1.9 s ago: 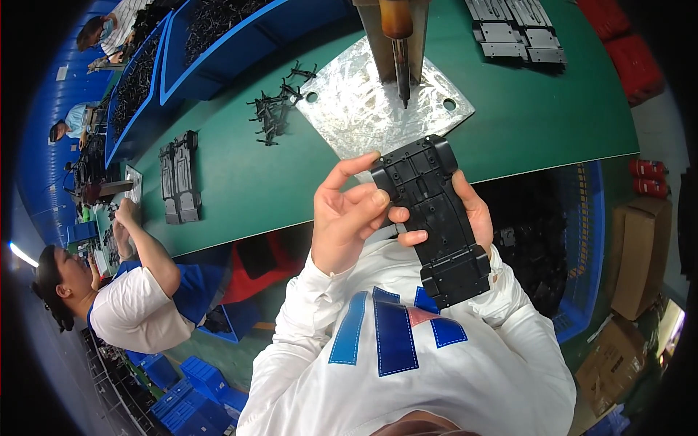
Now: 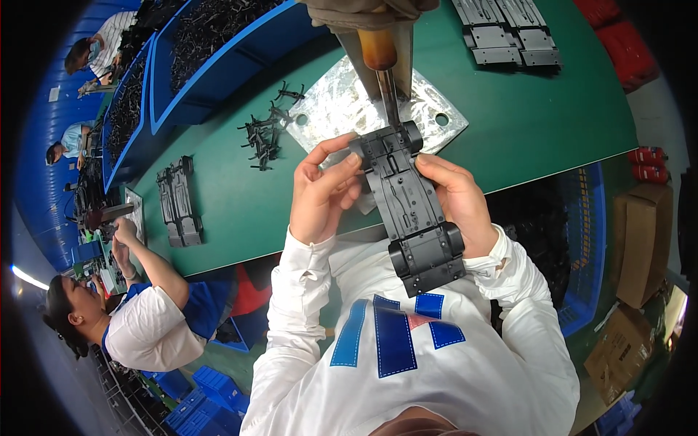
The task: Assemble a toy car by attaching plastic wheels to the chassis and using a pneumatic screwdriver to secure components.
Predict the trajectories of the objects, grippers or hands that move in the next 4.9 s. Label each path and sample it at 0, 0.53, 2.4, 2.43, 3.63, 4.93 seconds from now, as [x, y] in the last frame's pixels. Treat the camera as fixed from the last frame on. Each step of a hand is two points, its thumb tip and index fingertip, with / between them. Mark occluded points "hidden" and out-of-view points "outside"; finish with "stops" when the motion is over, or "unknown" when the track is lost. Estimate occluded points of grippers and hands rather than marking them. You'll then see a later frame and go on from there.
black plastic toy car chassis: [408, 207] [398, 192] stops
left hand: [353, 159]/[352, 139] [342, 144]/[345, 122] [337, 141]/[341, 119] stops
right hand: [421, 161]/[402, 163] [416, 144]/[396, 147] stops

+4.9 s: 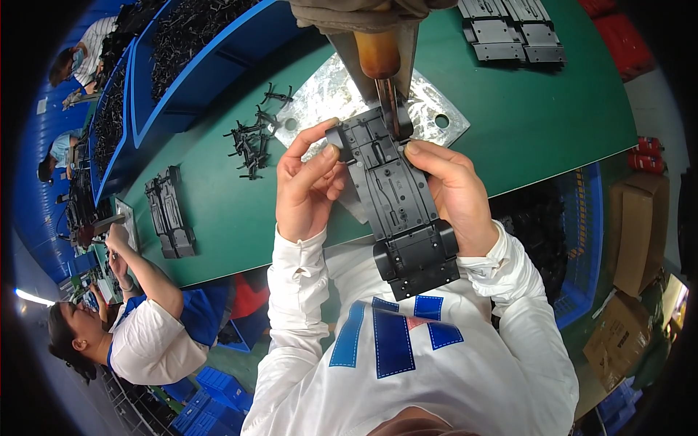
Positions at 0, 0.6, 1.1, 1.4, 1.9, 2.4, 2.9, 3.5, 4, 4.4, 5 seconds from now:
black plastic toy car chassis: [395, 201] [396, 201] [394, 200] [396, 202] [396, 201] [396, 202] [400, 208] [402, 252] [399, 283] [402, 293] [392, 327]
left hand: [329, 150]/[334, 123] [330, 147]/[333, 121] [330, 148]/[335, 123] [331, 149]/[336, 124] [330, 150]/[335, 125] [331, 150]/[336, 125] [338, 157]/[341, 133] [349, 227]/[341, 183] [350, 290]/[330, 236] [351, 299]/[330, 249] [343, 349]/[299, 312]
right hand: [412, 148]/[391, 150] [412, 150]/[392, 151] [412, 147]/[392, 151] [413, 149]/[392, 150] [414, 146]/[392, 149] [414, 148]/[392, 149] [419, 157]/[396, 159] [423, 216]/[407, 224] [427, 258]/[403, 247] [432, 270]/[406, 255] [429, 305]/[403, 289]

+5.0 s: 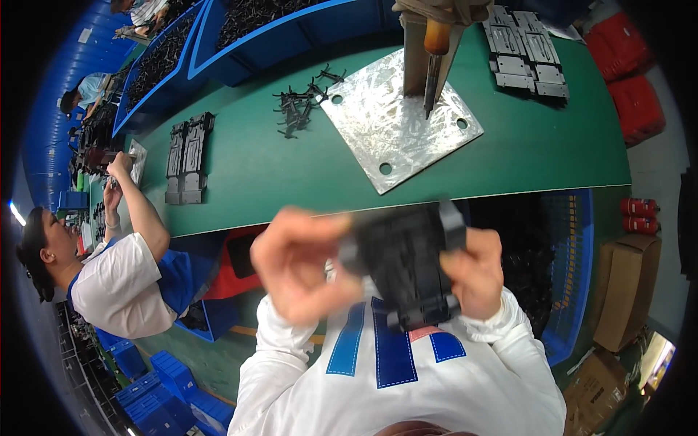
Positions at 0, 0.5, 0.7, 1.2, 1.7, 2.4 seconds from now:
black plastic toy car chassis: [407, 267] [385, 364] [377, 356] [332, 284] [337, 226] [345, 227]
left hand: [352, 282]/[324, 222] [320, 388]/[305, 361] [314, 379]/[296, 351] [294, 309]/[256, 258] [294, 198]/[295, 168] [299, 200]/[298, 166]
right hand: [442, 257]/[417, 241] [432, 342]/[415, 337] [426, 335]/[405, 330] [387, 286]/[361, 267] [357, 189]/[339, 192] [367, 193]/[349, 196]

